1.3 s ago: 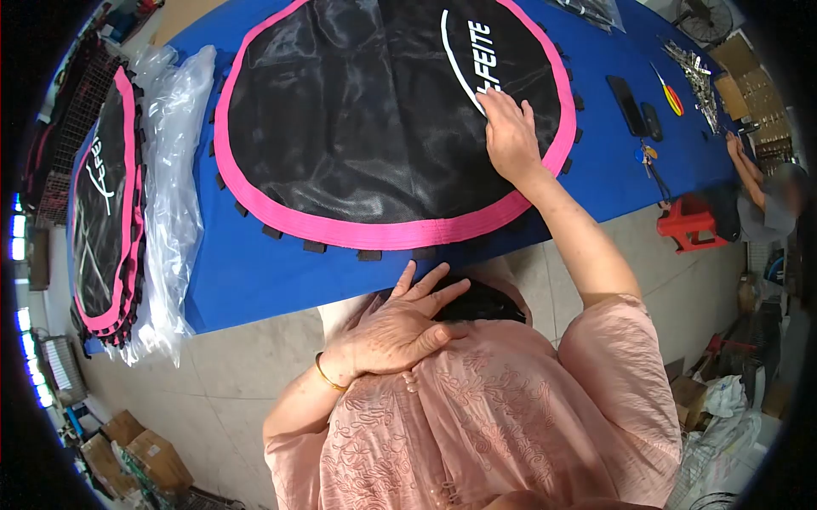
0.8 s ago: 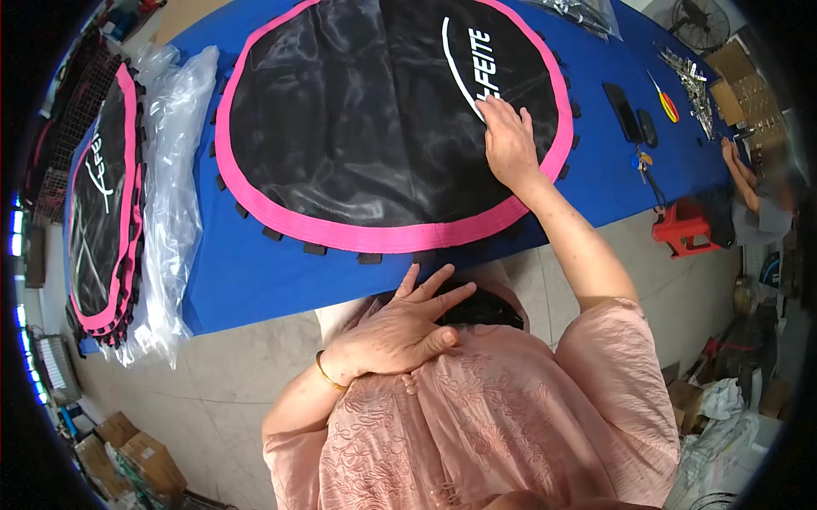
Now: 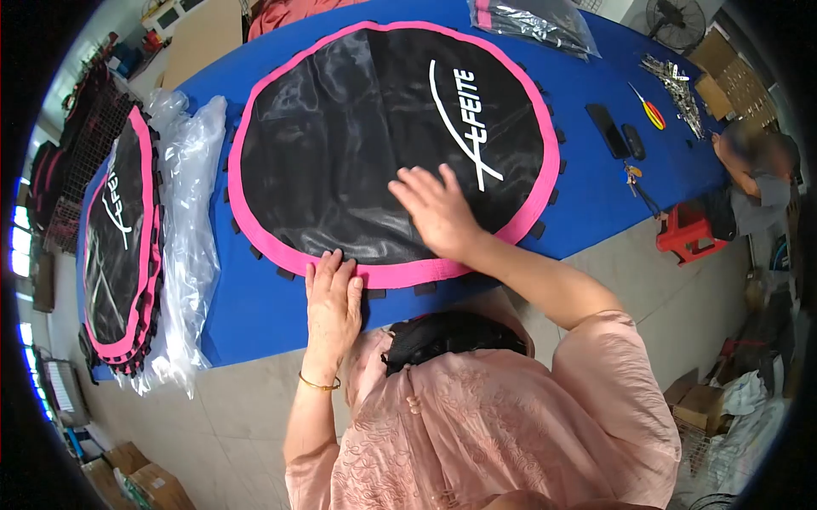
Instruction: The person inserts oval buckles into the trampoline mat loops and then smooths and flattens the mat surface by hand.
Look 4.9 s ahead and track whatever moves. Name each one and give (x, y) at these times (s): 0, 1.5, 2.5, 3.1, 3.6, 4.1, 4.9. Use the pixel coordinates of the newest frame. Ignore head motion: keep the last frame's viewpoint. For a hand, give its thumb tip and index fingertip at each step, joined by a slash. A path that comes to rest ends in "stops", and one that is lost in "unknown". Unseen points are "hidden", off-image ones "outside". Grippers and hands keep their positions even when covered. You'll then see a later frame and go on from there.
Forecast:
left hand: (360, 281)/(353, 262) (354, 286)/(350, 263) (352, 293)/(352, 265) (355, 296)/(353, 266) (353, 289)/(353, 264) (353, 291)/(350, 266) (300, 268)/(271, 247)
right hand: (419, 208)/(397, 183) (368, 191)/(346, 168) (378, 227)/(353, 204) (423, 217)/(409, 189) (420, 219)/(408, 191) (411, 211)/(407, 191) (410, 213)/(404, 190)

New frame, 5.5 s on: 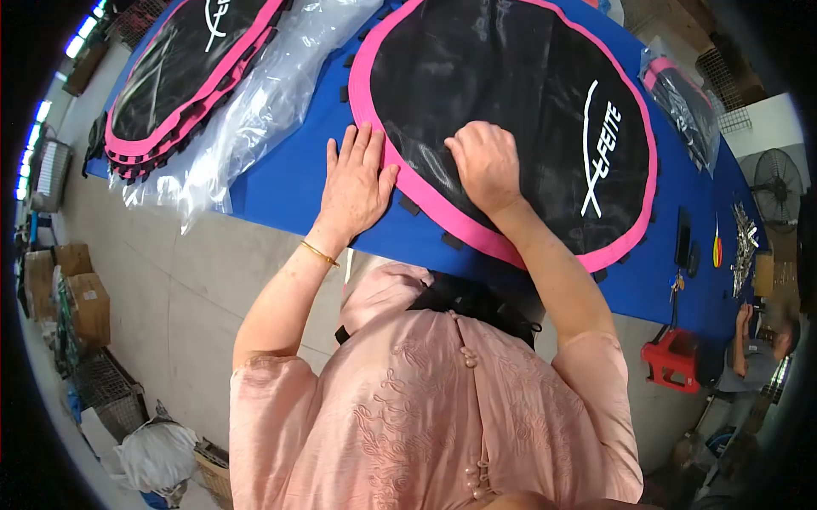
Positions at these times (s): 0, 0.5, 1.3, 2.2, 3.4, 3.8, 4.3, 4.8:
left hand: (392, 167)/(376, 130) (383, 169)/(379, 140) (395, 314)/(397, 312) (412, 313)/(415, 315) (480, 332)/(467, 336) (498, 344)/(483, 344) (466, 319)/(462, 318) (477, 321)/(467, 318)
right hand: (450, 144)/(458, 142) (492, 150)/(499, 163) (526, 393)/(518, 393) (511, 396)/(505, 380) (514, 421)/(508, 416) (508, 424)/(503, 418) (477, 444)/(474, 439) (482, 443)/(482, 438)

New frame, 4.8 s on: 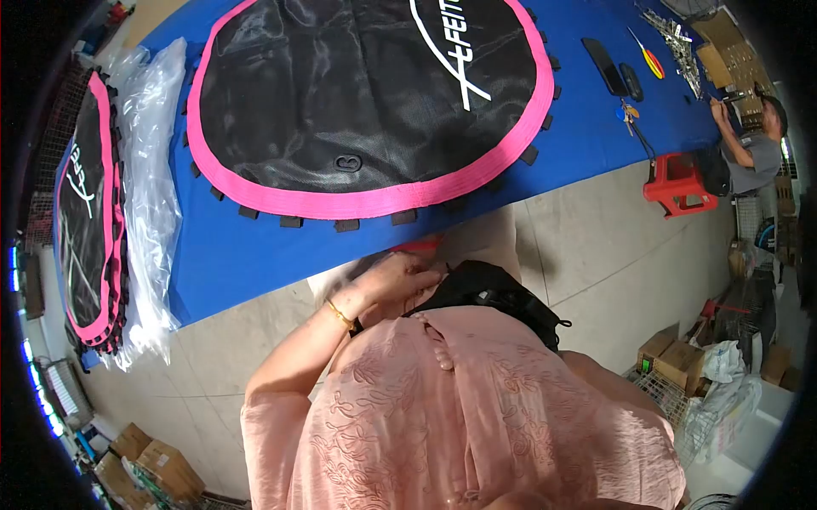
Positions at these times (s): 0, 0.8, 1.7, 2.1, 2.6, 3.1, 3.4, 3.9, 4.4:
black oval plastic buckle: (349, 162) (349, 162) (349, 162) (349, 162) (351, 164) (413, 139) (452, 126) (501, 112) hidden
left hand: (434, 277)/(427, 278) (409, 267)/(409, 263) (292, 219)/(290, 218) (299, 216)/(281, 198) stops
right hand: (535, 375)/(535, 369) (542, 387)/(532, 377) (588, 206)/(584, 208) (541, 100)/(539, 93) (363, 163)/(352, 154) (421, 114)/(417, 110) (449, 140)/(449, 135) (505, 116)/(501, 105) (415, 127)/(402, 121)

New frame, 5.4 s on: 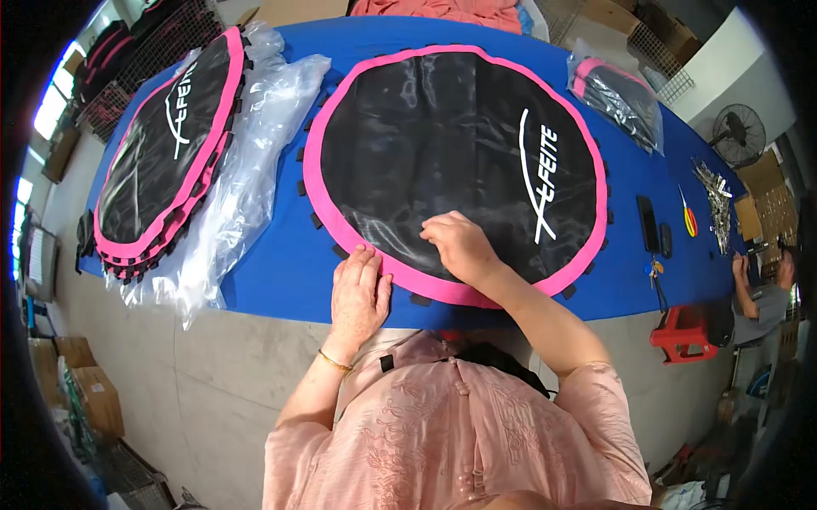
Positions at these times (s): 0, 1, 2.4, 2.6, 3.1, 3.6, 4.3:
right hand: (435, 239)/(428, 235) (378, 240)/(355, 220) (424, 246)/(395, 233) (422, 247)/(393, 232) (444, 270)/(418, 259) (442, 272)/(417, 259) (454, 278)/(426, 265)

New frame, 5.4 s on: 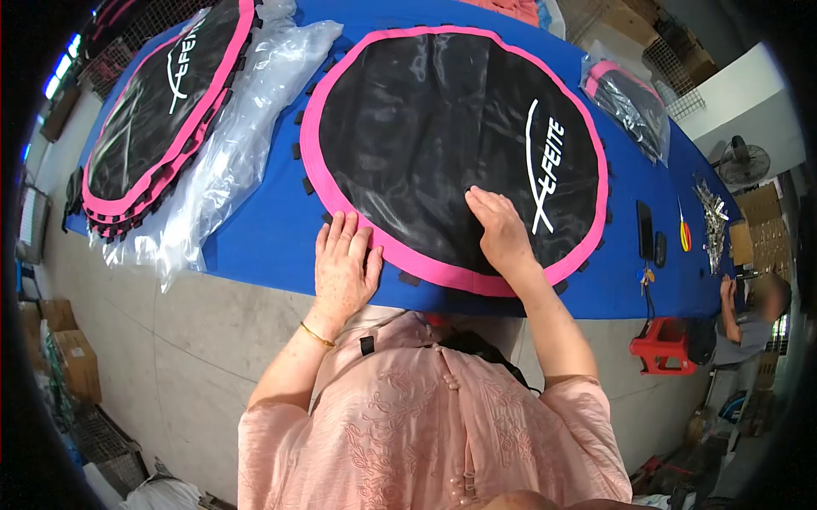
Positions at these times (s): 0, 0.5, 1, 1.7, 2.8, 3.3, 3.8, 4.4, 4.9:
left hand: (377, 248)/(367, 227) (377, 249)/(366, 228) (377, 249)/(368, 228) (376, 249)/(369, 227) (376, 250)/(366, 227) (375, 250)/(368, 229) (376, 250)/(367, 229) (404, 273)/(400, 248) (433, 289)/(432, 276)
right hand: (488, 219)/(469, 197) (458, 227)/(430, 206) (489, 261)/(463, 240) (488, 224)/(473, 195) (541, 260)/(534, 237) (488, 216)/(475, 185) (500, 267)/(487, 239) (540, 255)/(546, 239) (472, 234)/(468, 213)

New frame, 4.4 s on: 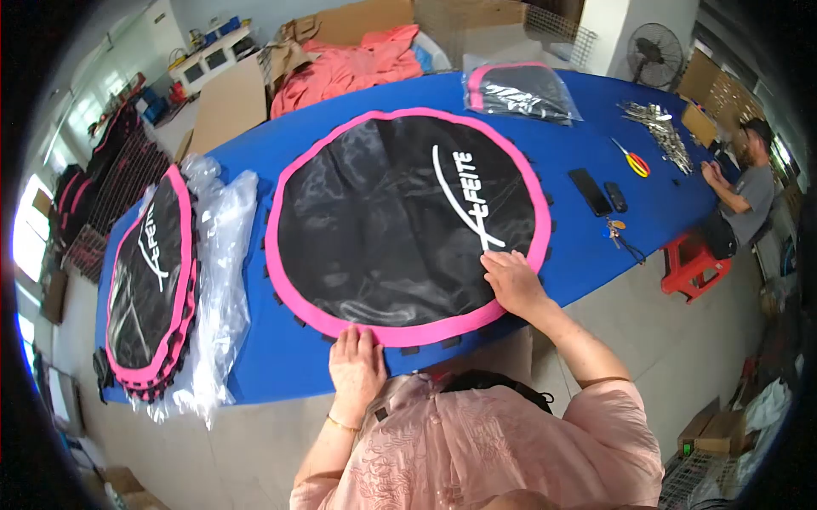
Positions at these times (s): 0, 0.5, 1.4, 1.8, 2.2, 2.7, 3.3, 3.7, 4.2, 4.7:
left hand: (379, 347)/(367, 330) (403, 350)/(398, 340) (400, 311)/(391, 288) (399, 290)/(393, 267) (385, 277)/(380, 256) (300, 255)/(303, 229) (314, 302)/(328, 271) (377, 328)/(392, 300) (441, 306)/(454, 284) (431, 333)/(447, 309)
right hand: (487, 277)/(485, 262) (420, 292)/(409, 277) (488, 256)/(483, 239) (523, 247)/(523, 232) stops

